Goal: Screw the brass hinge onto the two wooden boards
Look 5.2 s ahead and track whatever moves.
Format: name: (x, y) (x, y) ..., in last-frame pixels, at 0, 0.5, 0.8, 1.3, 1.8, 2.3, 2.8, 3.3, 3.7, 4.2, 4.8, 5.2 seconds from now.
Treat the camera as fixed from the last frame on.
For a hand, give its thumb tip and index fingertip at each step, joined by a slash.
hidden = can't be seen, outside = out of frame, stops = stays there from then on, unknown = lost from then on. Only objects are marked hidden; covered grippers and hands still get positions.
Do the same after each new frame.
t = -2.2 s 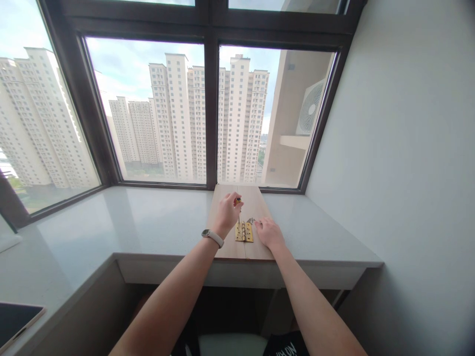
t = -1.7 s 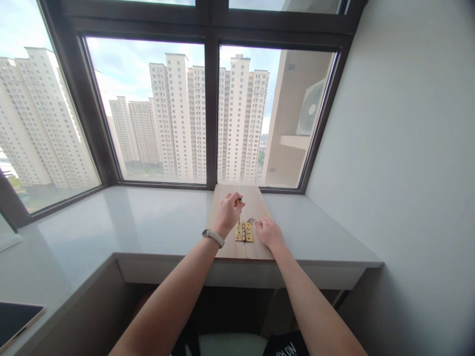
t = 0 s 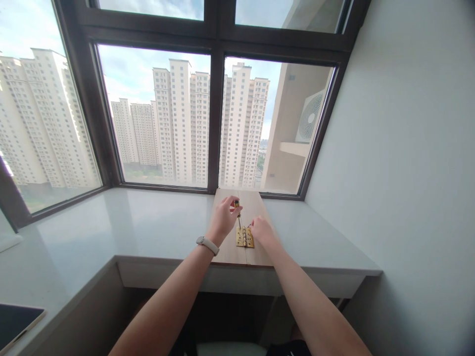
yellow and black screwdriver: (238, 212) (238, 212) (241, 214) (242, 214) (244, 214) (246, 213) (248, 213) (253, 211) stops
left hand: (241, 206)/(241, 202) (241, 208)/(240, 203) (244, 209)/(244, 204) (244, 209)/(244, 204) (246, 208)/(246, 204) (248, 208)/(248, 204) (250, 208)/(251, 204) (255, 207)/(257, 203) stops
right hand: (251, 226)/(252, 227) (257, 222)/(253, 217) (253, 226)/(251, 225) (252, 227)/(251, 230) (252, 228)/(250, 231) (252, 228)/(251, 230) (252, 229)/(250, 229) (252, 229)/(252, 224) (252, 229)/(252, 227) (252, 229)/(251, 227) (252, 229)/(250, 229) (257, 221)/(257, 216)

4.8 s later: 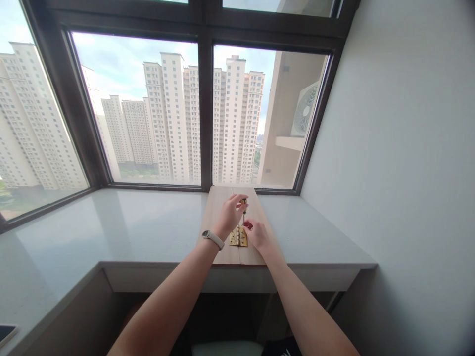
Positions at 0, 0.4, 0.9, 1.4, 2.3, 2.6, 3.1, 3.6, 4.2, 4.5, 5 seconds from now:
left hand: (247, 204)/(251, 198) (248, 205)/(250, 197) (251, 208)/(248, 196) (246, 225)/(247, 226) (241, 222)/(243, 220) (214, 224)/(213, 217) (217, 236)/(213, 224) (241, 247)/(238, 223) stops
right hand: (245, 227)/(244, 227) (250, 219)/(250, 213) (247, 202)/(244, 201) (246, 202)/(242, 202) (247, 203)/(246, 205) (248, 203)/(246, 205) (246, 204)/(248, 207) (248, 206)/(245, 206) (249, 206)/(245, 206) (246, 203)/(246, 205) (245, 203)/(248, 204)

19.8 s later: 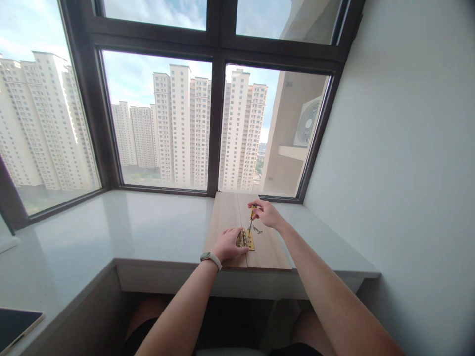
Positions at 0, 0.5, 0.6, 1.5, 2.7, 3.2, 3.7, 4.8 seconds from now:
small metal screw: hidden hidden hidden (251, 227) (251, 227) (248, 226) (240, 225) (239, 226)
right hand: (253, 209)/(249, 207) (255, 208)/(252, 206) (255, 208)/(253, 206) (258, 206)/(260, 208) (256, 208)/(258, 209) (256, 204)/(257, 206) (250, 203)/(252, 206) (252, 200)/(254, 204)

